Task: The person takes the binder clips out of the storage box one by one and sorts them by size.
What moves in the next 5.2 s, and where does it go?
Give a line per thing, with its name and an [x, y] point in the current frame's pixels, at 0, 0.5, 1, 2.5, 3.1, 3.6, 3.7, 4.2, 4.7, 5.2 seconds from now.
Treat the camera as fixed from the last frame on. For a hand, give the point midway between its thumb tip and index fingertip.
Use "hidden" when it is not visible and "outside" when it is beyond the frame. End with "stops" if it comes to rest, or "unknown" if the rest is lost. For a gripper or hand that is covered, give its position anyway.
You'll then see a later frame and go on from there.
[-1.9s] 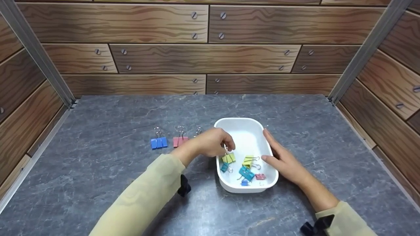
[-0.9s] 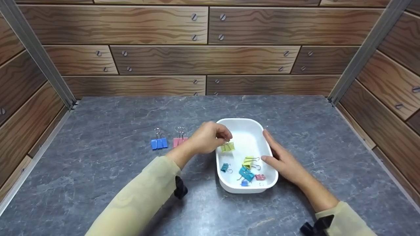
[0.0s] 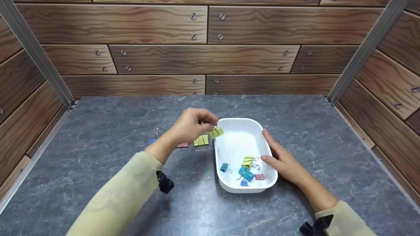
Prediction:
yellow binder clip: [216, 132] [205, 130] [199, 138] [200, 156] stops
left hand: [220, 128] [210, 127] [204, 133] [209, 150] [210, 151] [208, 146] [209, 143] [230, 145] [246, 161] [250, 174]

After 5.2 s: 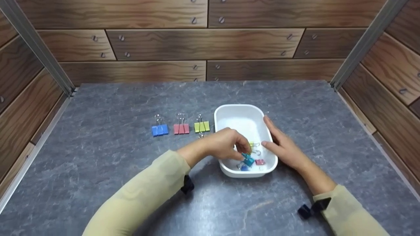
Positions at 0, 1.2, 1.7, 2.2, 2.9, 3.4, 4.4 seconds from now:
medium teal binder clip: [248, 160] [249, 163] [247, 158] [245, 143] [210, 125] [188, 127] [179, 143]
left hand: [251, 159] [251, 160] [255, 155] [252, 137] [217, 117] [196, 120] [187, 135]

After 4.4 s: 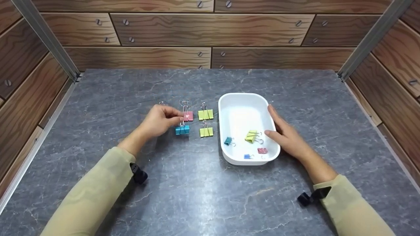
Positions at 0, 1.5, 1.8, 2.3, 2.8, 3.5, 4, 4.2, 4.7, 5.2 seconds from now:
left hand: [191, 122] [195, 125] [195, 125] [192, 124] [190, 114] [223, 112] [248, 125] [254, 128] [259, 133] [264, 137]

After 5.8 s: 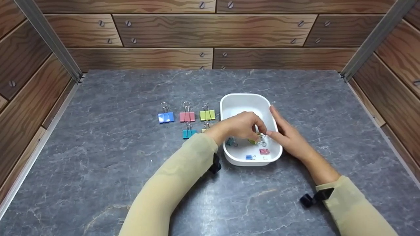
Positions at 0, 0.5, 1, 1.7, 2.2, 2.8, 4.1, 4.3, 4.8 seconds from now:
yellow binder clip: [253, 141] [254, 140] [253, 137] [247, 127] [232, 116] [195, 112] [168, 132] stops
left hand: [266, 140] [264, 140] [261, 135] [255, 124] [242, 111] [204, 106] [176, 126] stops

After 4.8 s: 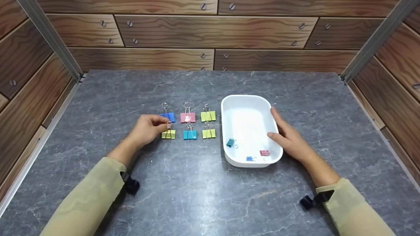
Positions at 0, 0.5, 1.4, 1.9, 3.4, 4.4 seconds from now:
left hand: [178, 127] [177, 128] [176, 128] [171, 123] [244, 135] [244, 145]

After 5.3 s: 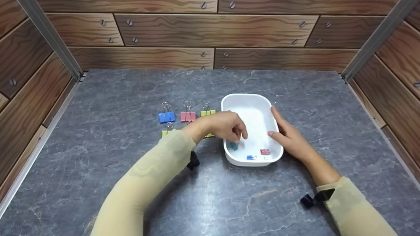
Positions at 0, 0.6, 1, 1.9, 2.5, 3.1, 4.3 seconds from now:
small teal binder clip: [234, 146] [242, 131] [228, 120] [203, 132] [205, 144] [208, 148] [210, 149]
left hand: [246, 143] [251, 128] [236, 117] [212, 130] [213, 141] [216, 145] [215, 141]

